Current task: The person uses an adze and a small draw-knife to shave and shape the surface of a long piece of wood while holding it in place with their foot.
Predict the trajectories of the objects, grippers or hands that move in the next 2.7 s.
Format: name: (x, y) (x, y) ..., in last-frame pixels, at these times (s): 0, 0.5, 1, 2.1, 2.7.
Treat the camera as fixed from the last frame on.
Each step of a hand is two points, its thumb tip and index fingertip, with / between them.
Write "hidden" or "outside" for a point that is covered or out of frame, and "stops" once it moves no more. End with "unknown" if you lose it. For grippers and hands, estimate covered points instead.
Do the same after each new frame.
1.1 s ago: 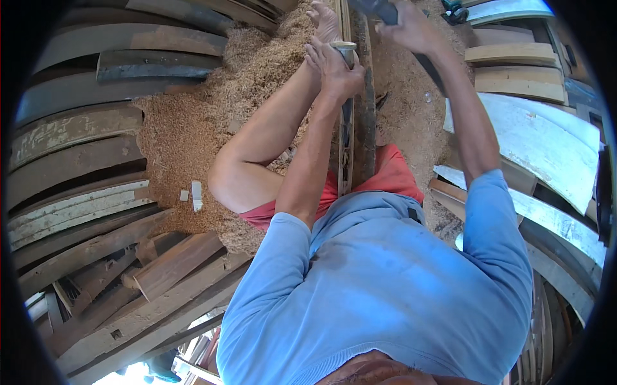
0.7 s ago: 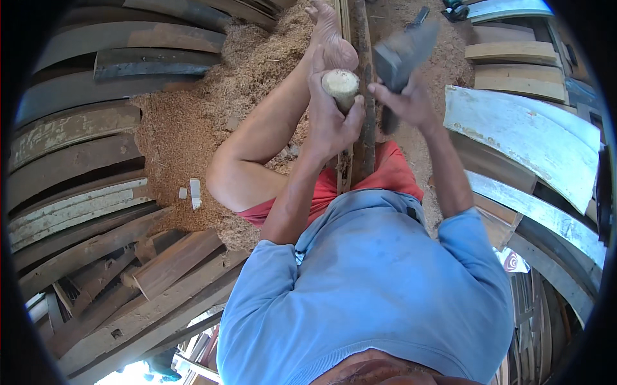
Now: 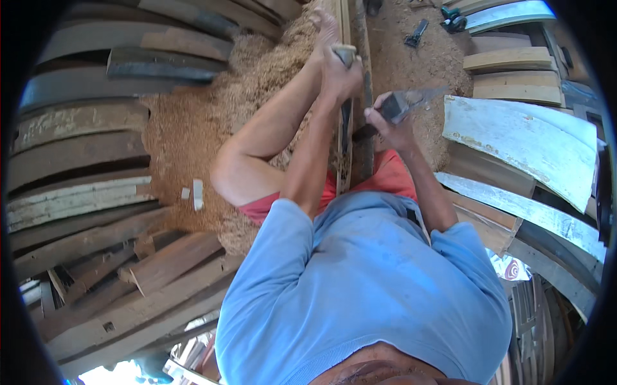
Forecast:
chisel with round wooden handle: (345, 79) (320, 68) (402, 123) (377, 159) (367, 143)
steel adze with dark handle: (391, 110) (393, 114) (416, 91) (385, 119) (380, 116)
left hand: (357, 61)/(340, 53) (342, 53)/(335, 49) (437, 172)/(441, 165) (357, 163)/(345, 144) (357, 145)/(353, 138)
right hand: (369, 113)/(378, 109) (371, 114)/(379, 111) (393, 125)/(388, 110) (378, 135)/(363, 116) (370, 132)/(358, 112)

